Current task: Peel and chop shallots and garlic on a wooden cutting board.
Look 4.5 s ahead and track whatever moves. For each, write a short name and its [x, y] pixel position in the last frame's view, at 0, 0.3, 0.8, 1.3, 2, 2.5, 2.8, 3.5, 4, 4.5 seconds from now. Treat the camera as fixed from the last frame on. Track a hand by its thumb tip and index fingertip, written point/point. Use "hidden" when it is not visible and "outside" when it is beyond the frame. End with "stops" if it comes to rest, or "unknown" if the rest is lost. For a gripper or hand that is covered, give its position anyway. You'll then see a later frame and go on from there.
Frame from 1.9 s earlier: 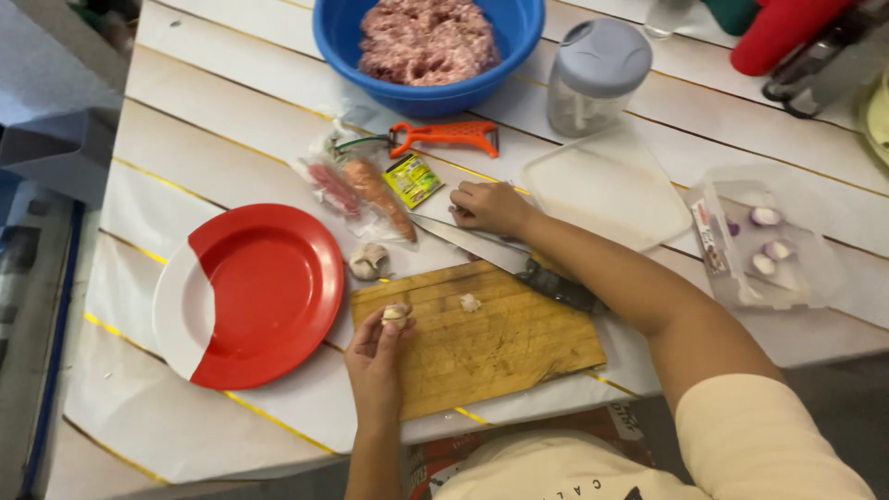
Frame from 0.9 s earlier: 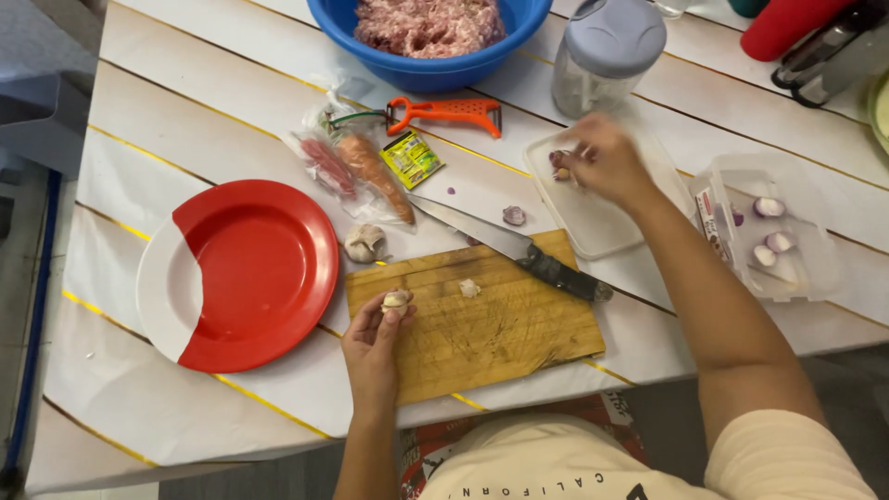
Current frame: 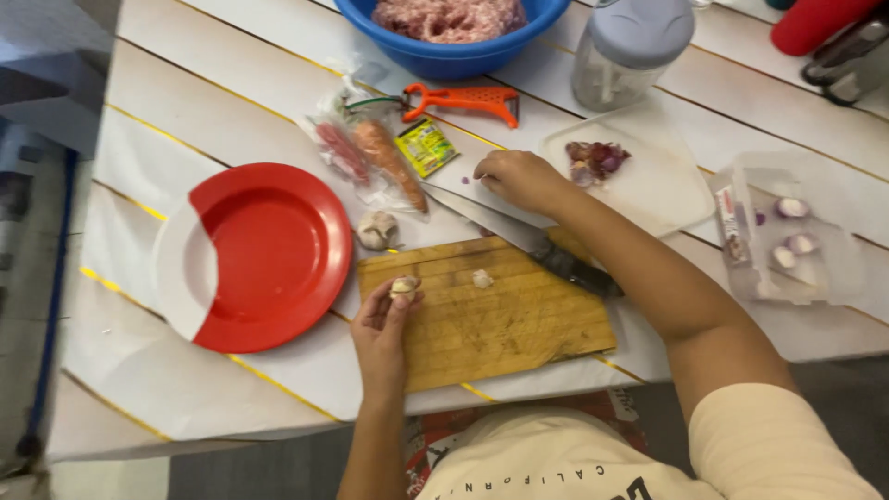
black-handled kitchen knife: [525, 236] [500, 226] [543, 225] [455, 117] [442, 115] stops
purple shallot scrap: [487, 226] [487, 226] [487, 226] [487, 226] [487, 226] [491, 225] [488, 221] [488, 213] [492, 216] [609, 147]
right hand: [486, 183]/[478, 180] [511, 254]/[501, 219] [613, 266]/[597, 223] [508, 157]/[491, 117] [491, 230]/[470, 219] [501, 230]/[477, 226] [502, 232]/[481, 231] [494, 227]/[482, 216] [496, 226]/[493, 219] [609, 164]/[607, 157]

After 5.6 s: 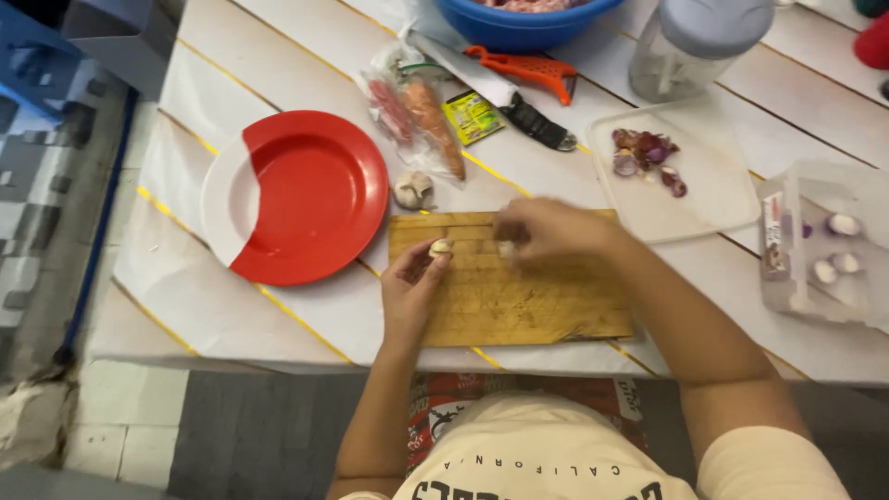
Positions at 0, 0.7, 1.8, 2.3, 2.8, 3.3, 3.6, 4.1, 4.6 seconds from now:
black-handled kitchen knife: [496, 92] [496, 92] [612, 242] [575, 291] [578, 300] [577, 298] [598, 245] [567, 167] [570, 158]
garlic clove: [440, 247] [443, 243] [523, 274] [518, 260] [521, 252] [488, 257] stops
garlic clove: hidden hidden hidden hidden hidden [514, 258] [515, 259] [497, 266] hidden
left hand: [447, 258]/[440, 238] [449, 256]/[442, 235] [529, 280]/[520, 266] [522, 279]/[507, 253] [523, 268]/[508, 261] [520, 265]/[510, 258] [516, 267]/[511, 251] [498, 281]/[500, 253] [493, 277]/[492, 239]
right hand: [516, 262]/[500, 242] [652, 123]/[651, 118] [654, 298]/[634, 260] [634, 354]/[605, 305] [645, 377]/[613, 323] [647, 377]/[609, 322] [661, 316]/[634, 268] [580, 209]/[573, 175] [541, 229]/[543, 220]

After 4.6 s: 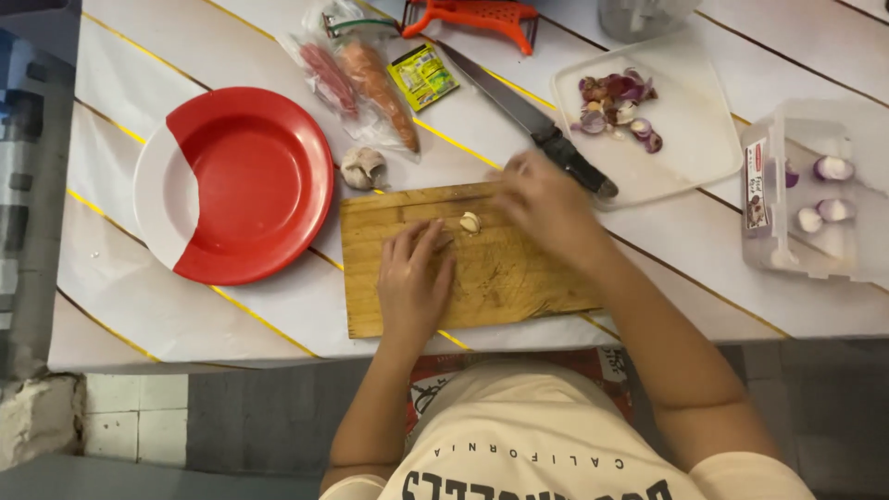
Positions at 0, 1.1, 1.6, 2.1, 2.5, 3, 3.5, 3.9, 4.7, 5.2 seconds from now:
garlic clove: hidden [492, 246] [494, 259] [494, 265] [493, 257] [496, 243] [494, 252] [488, 248] [466, 242] [478, 242]
left hand: [449, 259]/[442, 220] [481, 256]/[476, 231] [496, 263]/[495, 257] [482, 268]/[489, 262] [482, 262]/[483, 254] [490, 258]/[484, 244] [484, 262]/[482, 254] [477, 245]/[480, 236] [455, 240]/[459, 228] [443, 241]/[444, 232]
right hand: [497, 204]/[498, 193] [505, 257]/[508, 233] [493, 266]/[489, 261] [498, 270]/[492, 258] [495, 266]/[492, 240] [501, 254]/[510, 221] [496, 266]/[501, 241] [493, 240]/[486, 232] [479, 261]/[472, 232] [478, 253]/[471, 238]

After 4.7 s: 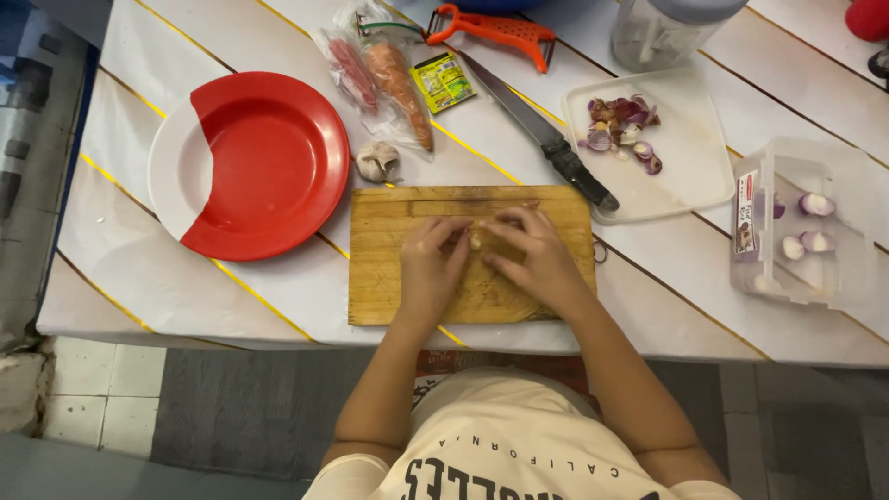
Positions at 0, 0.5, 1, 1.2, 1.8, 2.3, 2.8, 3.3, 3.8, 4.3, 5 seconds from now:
black-handled kitchen knife: [539, 131] [539, 131] [539, 131] [539, 131] [539, 131] [539, 131] [539, 131] [541, 129] [532, 234] [519, 281] [537, 197]
garlic clove: [446, 234] [446, 234] [446, 234] [446, 234] [446, 234] [446, 234] [446, 234] [455, 249] [465, 240] [464, 235] [456, 228]
garlic clove: [476, 237] [488, 238] [499, 248] [502, 243] [825, 235] hidden hidden hidden hidden hidden hidden
left hand: [466, 234]/[472, 222] [455, 234]/[458, 225] [489, 250]/[495, 243] [492, 246]/[494, 242] [405, 208]/[400, 210] [435, 145]/[424, 131] [436, 201]/[454, 184] [456, 265]/[460, 227] [470, 251]/[468, 246] [467, 245]/[466, 243] [456, 244]/[456, 235]
right hand: [487, 257]/[483, 228] [487, 249]/[481, 234] [493, 252]/[494, 240] [501, 250]/[501, 237] [824, 243]/[845, 232] [485, 250]/[470, 224] [518, 229]/[512, 210] [561, 173]/[557, 126] [559, 294]/[553, 251] [570, 352]/[558, 305] [569, 253]/[556, 210]

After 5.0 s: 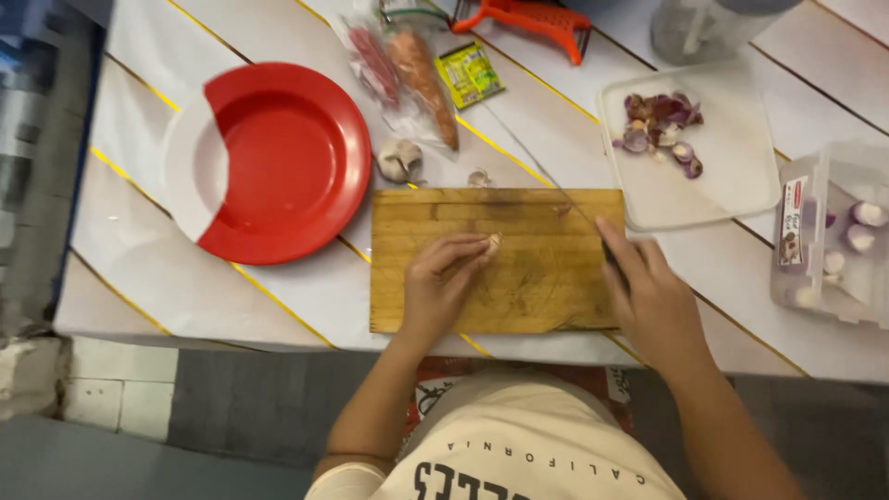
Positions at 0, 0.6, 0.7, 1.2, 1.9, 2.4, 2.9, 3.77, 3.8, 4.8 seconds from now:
black-handled kitchen knife: [576, 208] [564, 180] stops
garlic clove: [492, 244] [519, 255] [521, 250] [514, 252] [529, 252] [535, 261] [538, 267] [537, 268] [537, 268] [645, 237]
left hand: [488, 258]/[488, 248] [513, 267]/[516, 262] [522, 268]/[521, 251] [515, 259]/[506, 236] [522, 256]/[527, 227] [537, 269]/[529, 241] [534, 267]/[531, 250] [531, 272]/[527, 258] [531, 273]/[527, 259] [581, 209]/[581, 196]
right hand: [607, 268]/[597, 223] [521, 267]/[529, 246] [523, 260]/[530, 245] [540, 248]/[548, 238] [584, 242]/[587, 226] [535, 276]/[537, 253] [535, 277]/[543, 254] [529, 273]/[536, 263] [529, 272]/[535, 262] [645, 251]/[656, 228]

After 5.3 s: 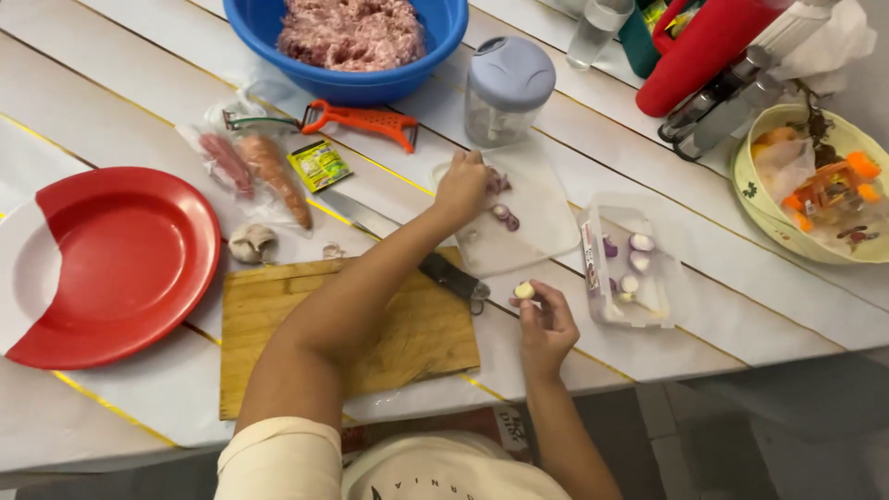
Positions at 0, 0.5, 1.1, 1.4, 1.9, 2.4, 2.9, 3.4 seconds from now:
garlic bulb: [253, 243] [253, 243] [253, 243] [253, 243] [256, 238] [276, 221] [333, 253] [334, 244]
garlic clove: [524, 290] [523, 293] [671, 297] hidden hidden hidden hidden hidden
left hand: [494, 192]/[495, 191] [473, 224]/[466, 220] [463, 269]/[465, 254] [420, 377]/[431, 363] [236, 251]/[234, 241] [292, 230]/[273, 210] [310, 264]/[294, 231] [290, 247]/[294, 230]
right hand: [526, 300]/[533, 287] [524, 303]/[532, 288] [655, 309]/[698, 313] [663, 292]/[694, 259] [515, 268]/[514, 250] [407, 275]/[408, 256] [312, 272]/[322, 225] [336, 250]/[328, 218]

